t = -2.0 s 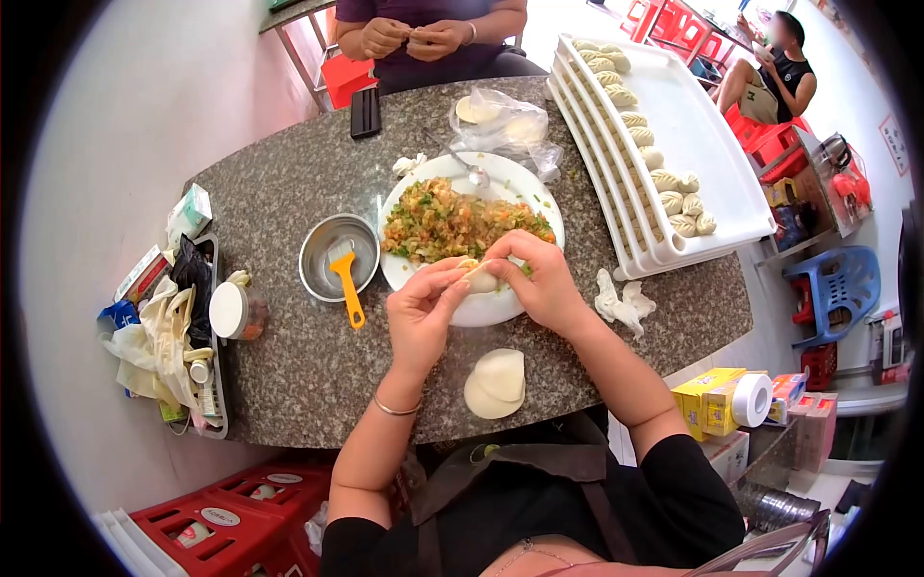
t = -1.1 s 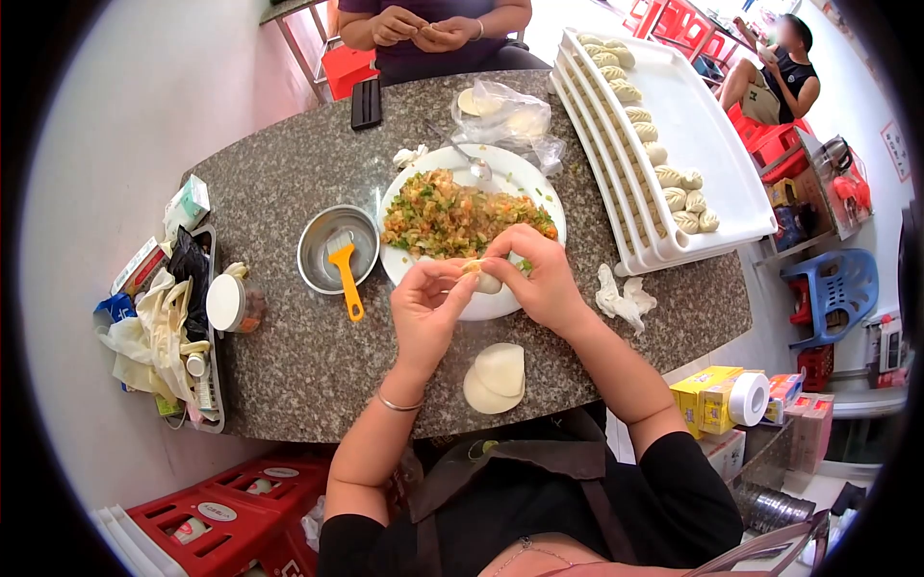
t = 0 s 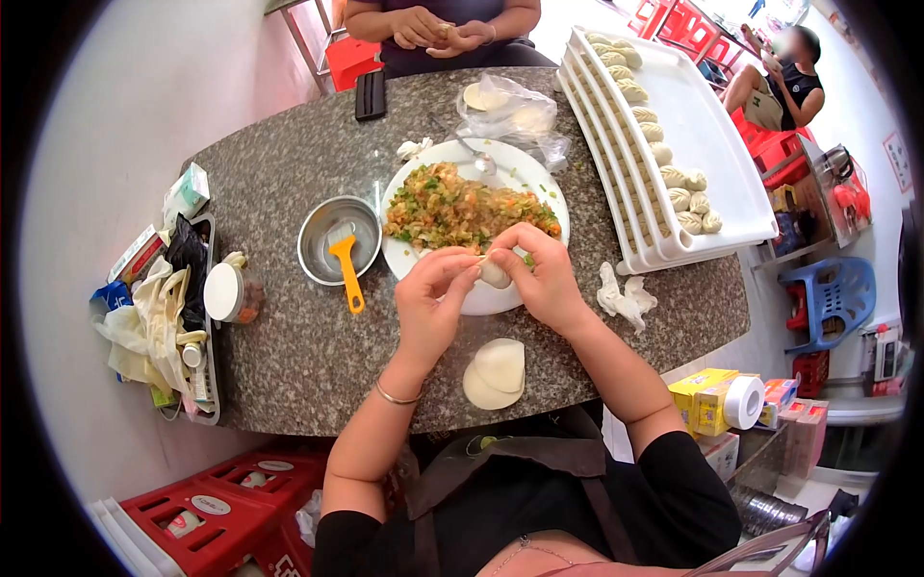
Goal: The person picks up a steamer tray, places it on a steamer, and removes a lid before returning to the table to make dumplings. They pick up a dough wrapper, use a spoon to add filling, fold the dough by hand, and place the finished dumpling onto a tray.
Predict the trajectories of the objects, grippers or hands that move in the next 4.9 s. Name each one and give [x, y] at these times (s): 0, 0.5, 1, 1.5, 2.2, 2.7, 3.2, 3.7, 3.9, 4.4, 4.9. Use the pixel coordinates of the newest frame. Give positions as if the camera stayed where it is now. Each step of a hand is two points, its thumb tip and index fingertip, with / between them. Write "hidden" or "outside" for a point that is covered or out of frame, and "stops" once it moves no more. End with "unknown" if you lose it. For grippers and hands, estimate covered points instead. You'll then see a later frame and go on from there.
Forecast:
pleated dumpling: [492, 271] [492, 275] [487, 278] [484, 276] [485, 278] [658, 194] [683, 164] stops
round dough wrapper: [501, 364] [501, 364] [501, 364] [501, 364] [501, 364] [501, 364] [501, 364] [501, 364] [502, 364] [503, 364] [454, 342]
metal spoon: hidden hidden hidden hidden [540, 294] [540, 294] [540, 294] [525, 280] [521, 266] [502, 279] [496, 288]
left hand: [475, 273]/[472, 258] [475, 272]/[472, 260] [475, 274]/[474, 265] [471, 270]/[472, 262] [463, 267]/[492, 257] [502, 328]/[504, 309] [499, 362]/[483, 358] [483, 350]/[471, 346] [484, 360]/[474, 352] [486, 360]/[477, 357] [440, 342]/[447, 324]
right hand: [494, 258]/[498, 253] [490, 264]/[495, 258] [488, 262]/[491, 259] [484, 263]/[488, 259] [502, 261]/[493, 254] [658, 223]/[661, 175] [712, 153]/[697, 137] [545, 316]/[544, 283] [551, 298]/[540, 274] [541, 309]/[526, 288] [532, 318]/[519, 299]

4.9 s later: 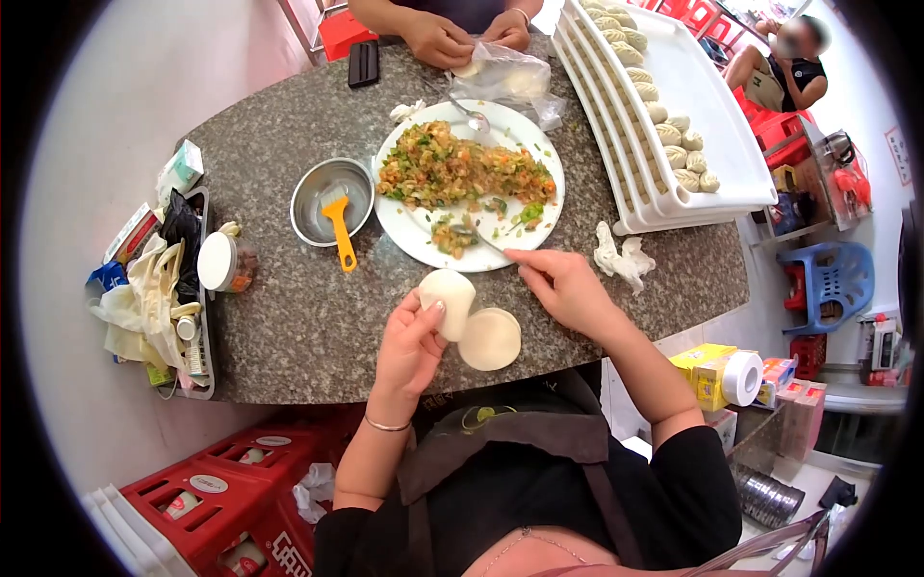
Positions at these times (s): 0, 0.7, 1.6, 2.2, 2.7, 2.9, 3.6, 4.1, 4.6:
round dough wrapper: [448, 301] [438, 283] [424, 277] [413, 273] [467, 194] [465, 196] [458, 212] [465, 220] [475, 218]
metal spoon: [489, 242] [475, 286] [462, 283] [474, 247] [504, 225] [504, 225] hidden hidden hidden
left hand: [432, 298]/[440, 280] [399, 280]/[431, 263] [391, 274]/[416, 253] [412, 280]/[409, 252] [466, 212]/[452, 179] [456, 216]/[455, 194] [457, 219]/[455, 201] [462, 221]/[456, 210] [466, 225]/[466, 210]
right hand: [527, 273]/[513, 253] [524, 323]/[507, 299] [519, 313]/[495, 290] [520, 274]/[504, 257] [495, 201]/[493, 190] [485, 189]/[482, 188] [478, 207]/[482, 201] [482, 209]/[487, 205] [488, 205]/[492, 203]

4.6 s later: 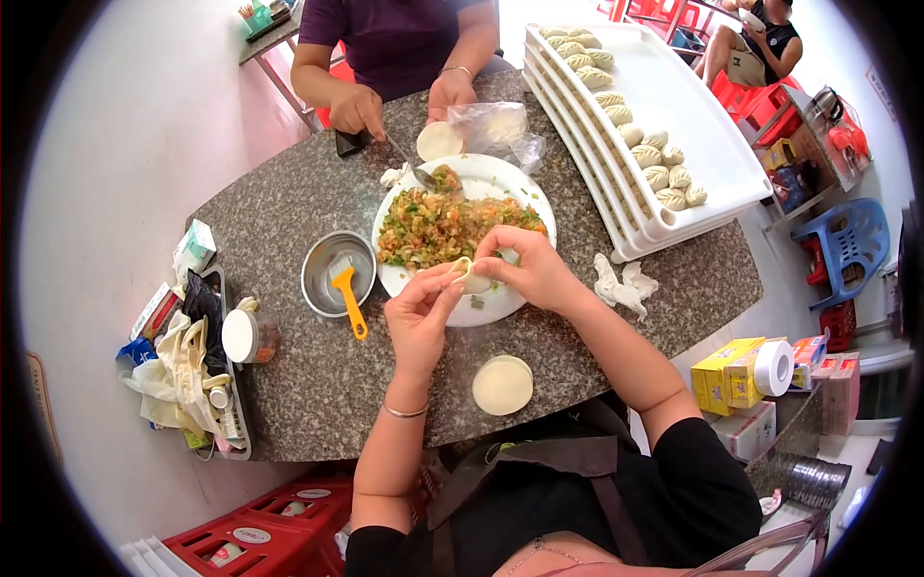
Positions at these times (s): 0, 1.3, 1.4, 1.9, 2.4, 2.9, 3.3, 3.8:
left hand: [459, 288]/[457, 273] [456, 281]/[451, 267] [458, 283]/[455, 269] [460, 285]/[457, 272] [461, 286]/[459, 276] [462, 287]/[459, 276] [458, 285]/[457, 275] [441, 278]/[455, 264]

